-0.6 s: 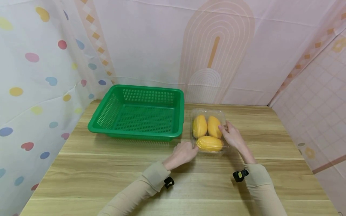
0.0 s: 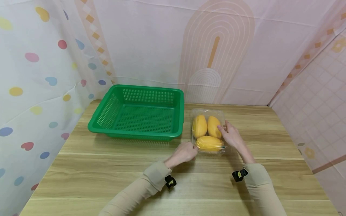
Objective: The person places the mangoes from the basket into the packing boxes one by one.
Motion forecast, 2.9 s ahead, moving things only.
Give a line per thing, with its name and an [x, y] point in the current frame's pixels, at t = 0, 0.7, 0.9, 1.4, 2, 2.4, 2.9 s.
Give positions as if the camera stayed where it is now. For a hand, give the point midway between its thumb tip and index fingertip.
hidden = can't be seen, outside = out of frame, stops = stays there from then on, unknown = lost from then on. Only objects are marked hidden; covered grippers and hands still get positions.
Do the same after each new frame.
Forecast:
left hand: [186, 151] [184, 152] [184, 151] [183, 143] [191, 122] [191, 117] unknown

